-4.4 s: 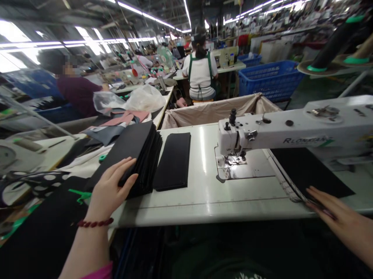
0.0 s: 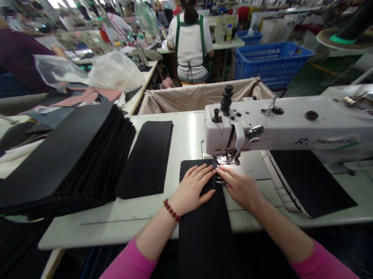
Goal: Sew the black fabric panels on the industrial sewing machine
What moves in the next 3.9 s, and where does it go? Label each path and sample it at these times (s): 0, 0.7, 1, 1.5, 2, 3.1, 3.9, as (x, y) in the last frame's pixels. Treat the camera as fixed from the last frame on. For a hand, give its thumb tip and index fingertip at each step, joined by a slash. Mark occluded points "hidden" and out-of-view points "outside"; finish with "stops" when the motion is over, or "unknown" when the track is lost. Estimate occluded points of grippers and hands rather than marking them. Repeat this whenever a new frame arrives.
black fabric panel: (205, 217) (203, 198) (202, 186) (200, 171) (198, 157) (195, 138) (194, 136)
left hand: (214, 191)/(217, 172) (212, 189)/(216, 172) (211, 189)/(216, 173) (211, 188)/(216, 174) (209, 187)/(214, 173) (209, 179)/(210, 163) (209, 179)/(210, 160)

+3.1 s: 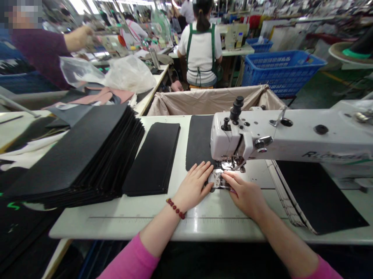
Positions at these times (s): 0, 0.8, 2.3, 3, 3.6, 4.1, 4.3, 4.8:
black fabric panel: (202, 142) (201, 140) (201, 156) (186, 236) (200, 210) stops
metal thread snips: (227, 188) (228, 189) (229, 184) (229, 227) (287, 249) (261, 240) (261, 239) (278, 241)
left hand: (213, 183)/(215, 168) (213, 183)/(215, 165) (214, 193)/(210, 170) outside (254, 245)/(251, 231) (249, 235)/(248, 238) (251, 235)/(249, 238) (220, 259)/(219, 246)
right hand: (233, 188)/(222, 175) (233, 188)/(222, 175) (233, 187)/(224, 175) (236, 229)/(220, 210) (280, 249)/(279, 246) (266, 249)/(264, 248) (264, 244)/(264, 246) (267, 241)/(269, 234)

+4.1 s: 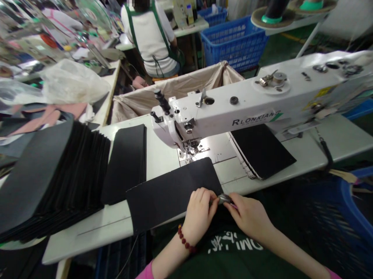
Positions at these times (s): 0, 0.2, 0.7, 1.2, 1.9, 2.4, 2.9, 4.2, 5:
black fabric panel: (174, 194) (173, 194) (175, 193) (176, 203) (203, 225) (173, 222) outside hidden (24, 180)
metal thread snips: (226, 200) (226, 199) (235, 196) (238, 203) (251, 178) (240, 184) (236, 187) (274, 185) (271, 182)
left hand: (216, 199)/(215, 202) (216, 199)/(215, 202) (193, 225)/(192, 216) (128, 248)/(132, 239) (131, 231)/(133, 232) (55, 249)/(75, 236) outside (104, 125)/(101, 129) (197, 153)/(199, 155)
right hand: (229, 204)/(230, 204) (227, 202)/(229, 203) (227, 199)/(230, 193) (230, 204)/(222, 199) (241, 187)/(240, 184) (235, 193)/(231, 186) (228, 194)/(225, 189) (262, 187)/(258, 180) (267, 183)/(264, 169)

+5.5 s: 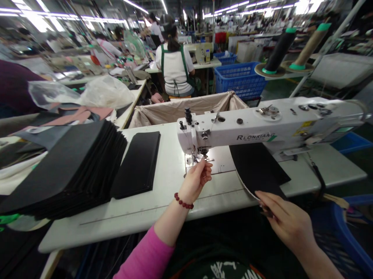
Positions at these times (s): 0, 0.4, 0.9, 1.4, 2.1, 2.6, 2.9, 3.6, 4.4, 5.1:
black fabric panel: (256, 170) (207, 217) (184, 215) (185, 205) (185, 202) (185, 202) (185, 201) (184, 195) (183, 175) (180, 158)
metal thread snips: (265, 208) (209, 232) (201, 176) stops
left hand: (205, 160)/(211, 166) (209, 199)/(212, 182) (192, 188)/(192, 174) (192, 183)/(193, 168) stops
right hand: (271, 208)/(257, 195) (201, 240)/(197, 234) (204, 177)/(198, 168) stops

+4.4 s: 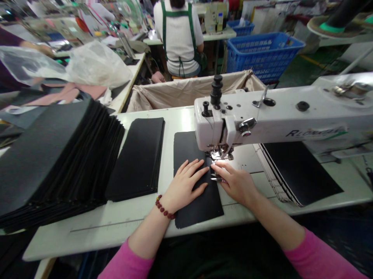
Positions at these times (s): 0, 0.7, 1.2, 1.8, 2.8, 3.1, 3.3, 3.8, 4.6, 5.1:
black fabric panel: (196, 175) (192, 154) (189, 144) (187, 134) (187, 135) (185, 182) (177, 208) (180, 210) (182, 208) (183, 208)
metal thread snips: (217, 177) (217, 178) (217, 178) (219, 178) (219, 177) (222, 177) (216, 187) (277, 219) (247, 227) (257, 227)
right hand: (222, 178)/(213, 166) (222, 179)/(213, 166) (223, 179)/(212, 166) (223, 179)/(213, 166) (223, 178)/(214, 166) (223, 179)/(214, 167) (222, 190)/(207, 177) (273, 219)/(260, 208) (248, 231)/(251, 237) (249, 227)/(248, 215)

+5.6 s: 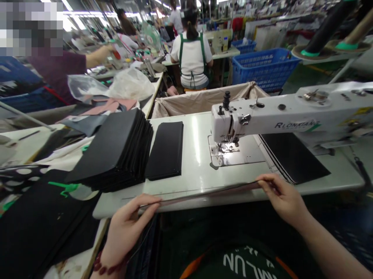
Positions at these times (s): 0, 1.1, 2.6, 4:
black fabric panel: (210, 193) (69, 93) (122, 136) (122, 136)
black fabric panel: (293, 157) (293, 157) (293, 157) (214, 199)
metal thread snips: (270, 186) (248, 173) (303, 181) (226, 163)
left hand: (157, 206)/(159, 201) (82, 150)/(86, 139) (207, 177)/(214, 174) (222, 171)/(223, 156)
right hand: (260, 186)/(256, 182) (240, 176)/(236, 176) (311, 187)/(301, 175) (229, 164)/(223, 154)

